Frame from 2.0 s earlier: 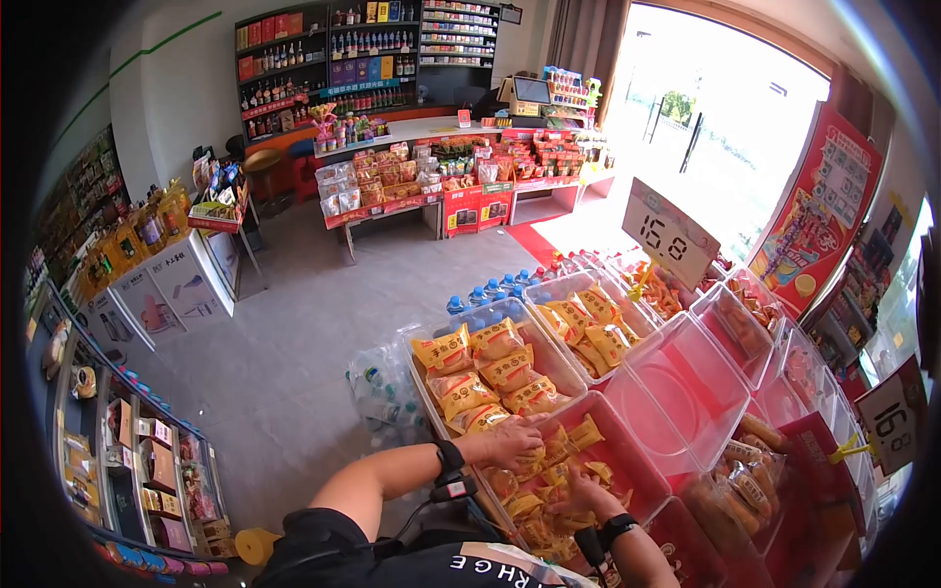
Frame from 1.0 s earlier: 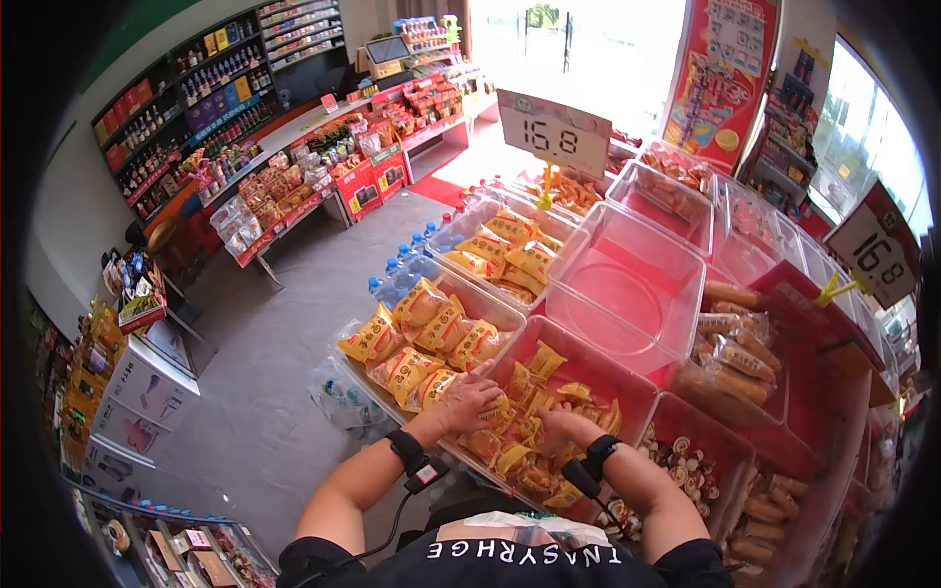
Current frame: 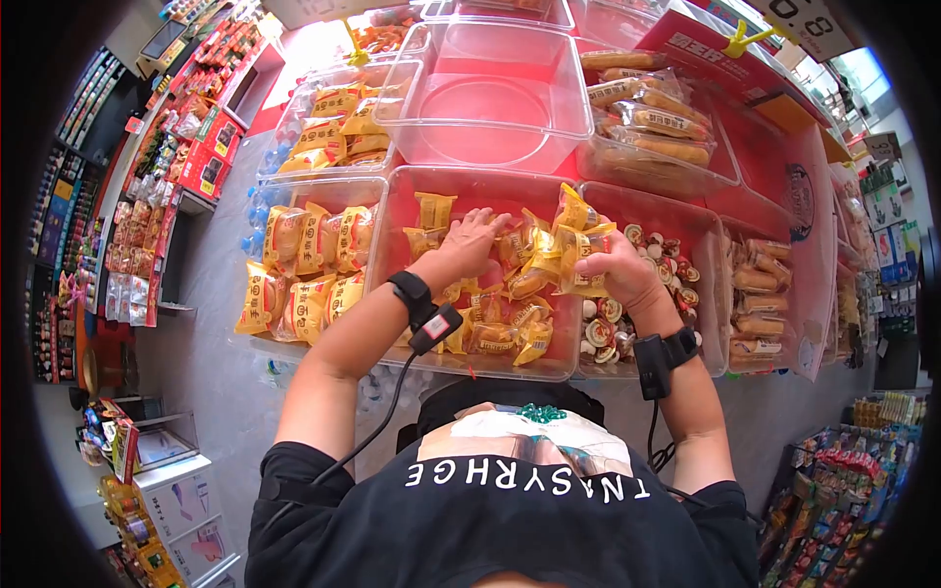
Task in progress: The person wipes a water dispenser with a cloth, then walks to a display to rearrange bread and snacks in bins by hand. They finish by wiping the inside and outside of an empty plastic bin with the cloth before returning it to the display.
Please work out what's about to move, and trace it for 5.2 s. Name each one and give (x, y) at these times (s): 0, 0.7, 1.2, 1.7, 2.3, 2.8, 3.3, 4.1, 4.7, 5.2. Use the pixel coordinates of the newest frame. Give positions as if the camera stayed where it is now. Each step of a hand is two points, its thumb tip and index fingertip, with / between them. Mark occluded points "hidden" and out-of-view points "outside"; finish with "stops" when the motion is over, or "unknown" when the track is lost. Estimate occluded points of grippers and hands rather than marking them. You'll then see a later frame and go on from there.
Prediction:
bunch of small yellow bread packets: (562, 247) (578, 255) (575, 253) (576, 251) (578, 249) (588, 256) (583, 249) (507, 211) (510, 229) (515, 230)
left hand: (492, 270)/(505, 216) (496, 254)/(482, 218) (494, 283)/(514, 236) (520, 275)/(534, 220) (527, 269)/(533, 243) (528, 264)/(539, 253) (504, 287)/(520, 268) (433, 231)/(443, 193) (423, 251)/(436, 228) (457, 260)/(467, 225)
right hand: (579, 264)/(568, 220) (595, 267)/(583, 235) (592, 271)/(581, 235) (591, 270)/(582, 235) (588, 272)/(581, 237) (588, 282)/(593, 245) (580, 277)/(582, 248) (518, 242)/(512, 189) (534, 242)/(519, 219) (540, 240)/(530, 223)

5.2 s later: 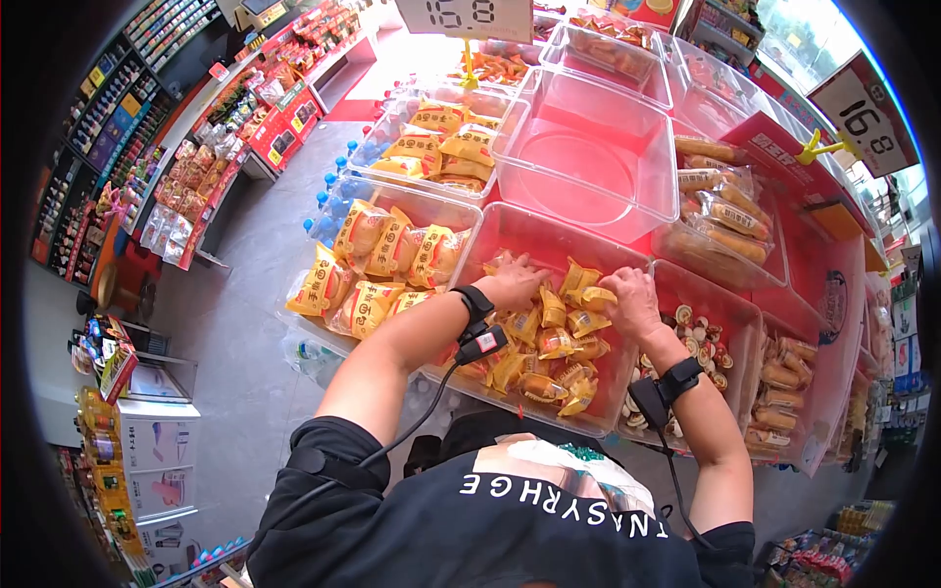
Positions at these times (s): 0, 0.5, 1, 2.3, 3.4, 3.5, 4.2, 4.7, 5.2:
left hand: (527, 303)/(543, 272) (535, 298)/(538, 272) (528, 325)/(546, 311) (588, 326)/(592, 280) (574, 337)/(592, 310) (577, 335)/(595, 304) (564, 335)/(576, 320) (598, 348)/(600, 325) (590, 340)/(606, 321)
right hand: (609, 303)/(604, 285) (699, 339)/(708, 328) (663, 306)/(673, 288) (617, 289)/(623, 277) stops

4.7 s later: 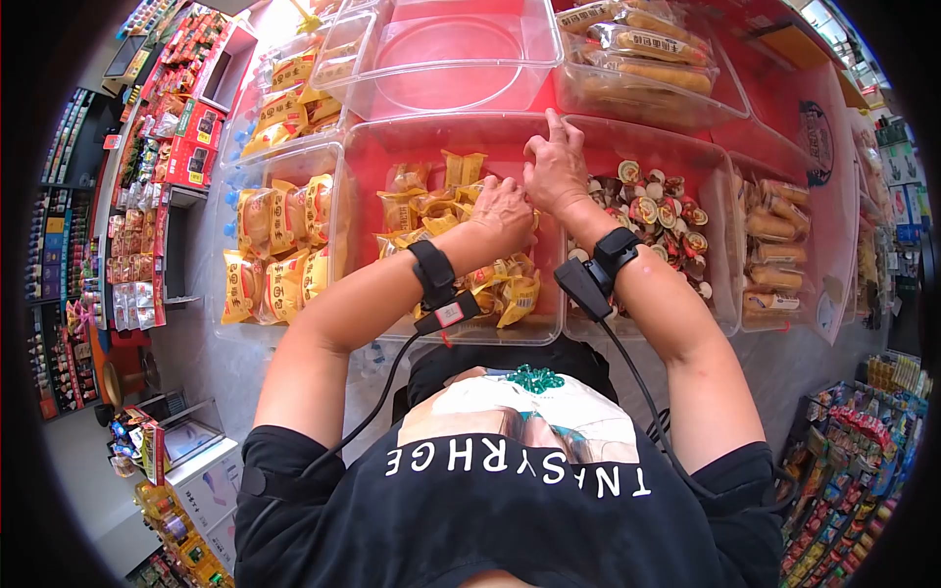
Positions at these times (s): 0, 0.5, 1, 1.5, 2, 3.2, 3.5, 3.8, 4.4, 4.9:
small yellow bread packet: (463, 169) (463, 169) (463, 169) (470, 162) (507, 179) (504, 188) (504, 188) (504, 188) hidden hidden
left hand: (525, 240)/(520, 213) (512, 235)/(526, 206) (480, 293)/(486, 246) (455, 172)/(476, 149) (499, 176)/(517, 159) (447, 211)/(461, 183) (447, 219)/(454, 191) (445, 234)/(457, 199) (443, 229)/(445, 187) (457, 227)/(454, 198)
right hand: (533, 163)/(531, 153) (532, 161)/(530, 154) (530, 163)/(529, 155) (531, 162)/(529, 154) (535, 157)/(533, 153) (536, 159)/(532, 155) (534, 160)/(531, 155) (502, 182)/(500, 153) (497, 225)/(479, 206) (509, 224)/(479, 204)

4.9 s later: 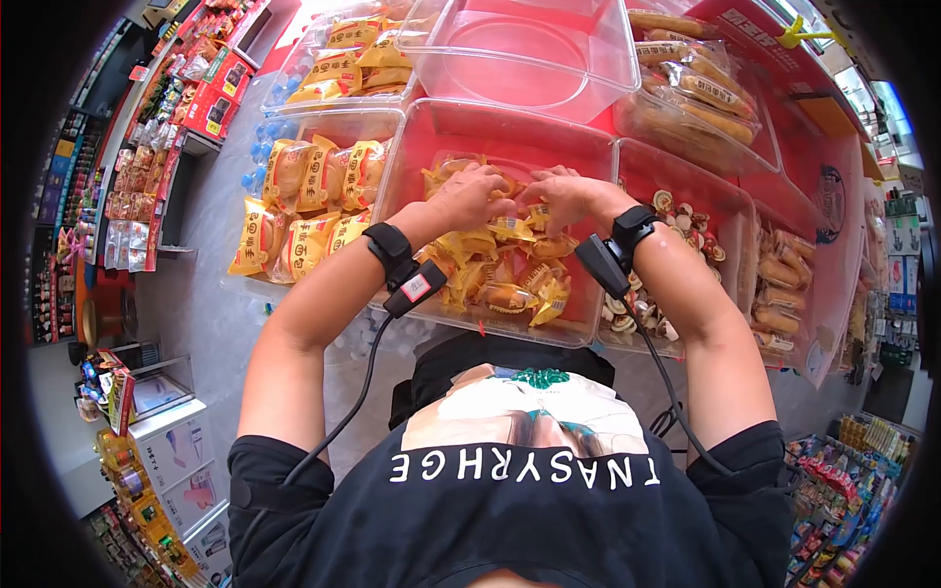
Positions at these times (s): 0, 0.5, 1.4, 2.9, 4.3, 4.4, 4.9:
left hand: (506, 220)/(506, 192) (498, 241)/(506, 217) (492, 270)/(494, 267) (522, 306)/(527, 272) (499, 302)/(522, 266) (492, 303)/(519, 261) (500, 306)/(519, 264)
right hand: (553, 227)/(526, 203) (552, 229)/(530, 210) (558, 262)/(552, 258) (552, 273)/(543, 267) (548, 290)/(545, 255) (560, 310)/(538, 259) (560, 318)/(542, 266)

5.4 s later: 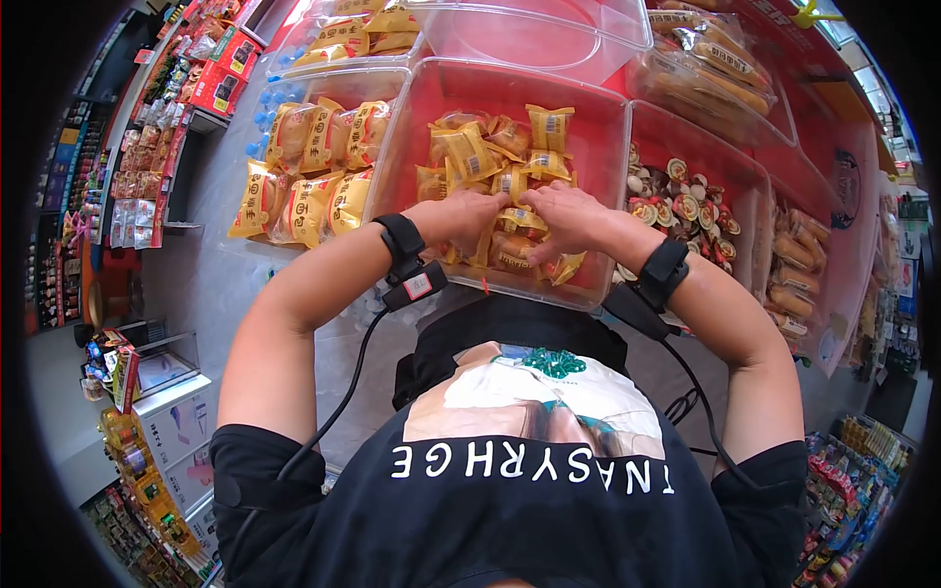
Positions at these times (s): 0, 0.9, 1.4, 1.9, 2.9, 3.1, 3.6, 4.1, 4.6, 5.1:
left hand: (465, 250)/(504, 206) (424, 220)/(444, 185) (432, 211)/(440, 186) (444, 212)/(454, 184) (440, 234)/(454, 213) (428, 254)/(450, 234) (415, 237)/(452, 206) (418, 197)/(437, 170) (423, 232)/(444, 195) (414, 228)/(441, 210)
right hand: (539, 261)/(526, 208) (484, 234)/(482, 205) (486, 240)/(467, 221) (479, 262)/(470, 243) (484, 257)/(472, 210) (493, 266)/(475, 217) (475, 257)/(466, 209) (456, 263)/(457, 252) (465, 221)/(466, 204) (455, 205)/(461, 179)

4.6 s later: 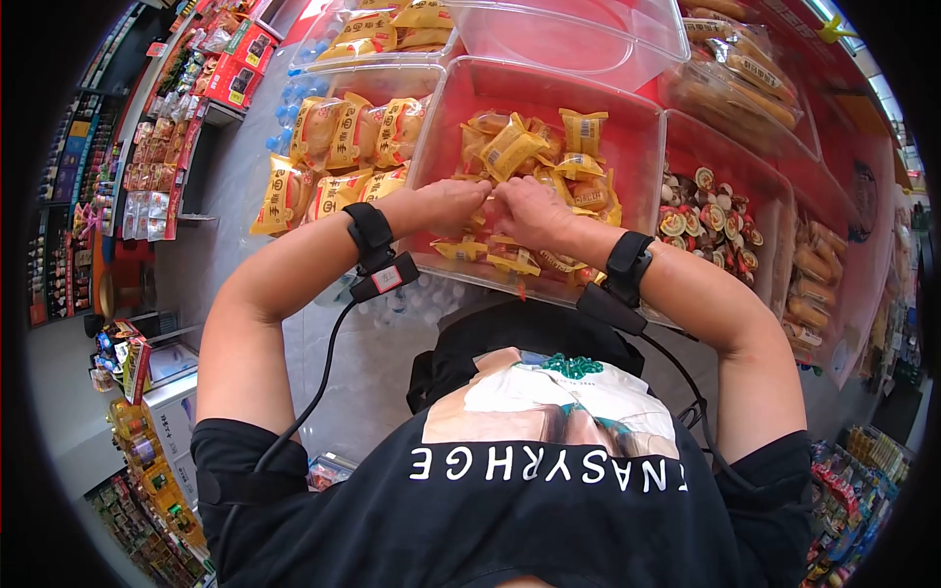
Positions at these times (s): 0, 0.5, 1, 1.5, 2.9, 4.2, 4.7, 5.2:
left hand: (456, 235)/(477, 197) (447, 230)/(475, 212) (461, 199)/(491, 147) (465, 197)/(482, 151) (470, 195)/(493, 168) (497, 156)/(504, 121) (496, 142)/(505, 124) (532, 154)/(549, 136)
right hand: (500, 225)/(501, 207) (490, 208)/(495, 182) (479, 213)/(472, 189) (504, 160)/(493, 147) (487, 126)/(478, 111) (522, 130)/(511, 90) (605, 155)/(593, 134) (608, 166)/(601, 147)

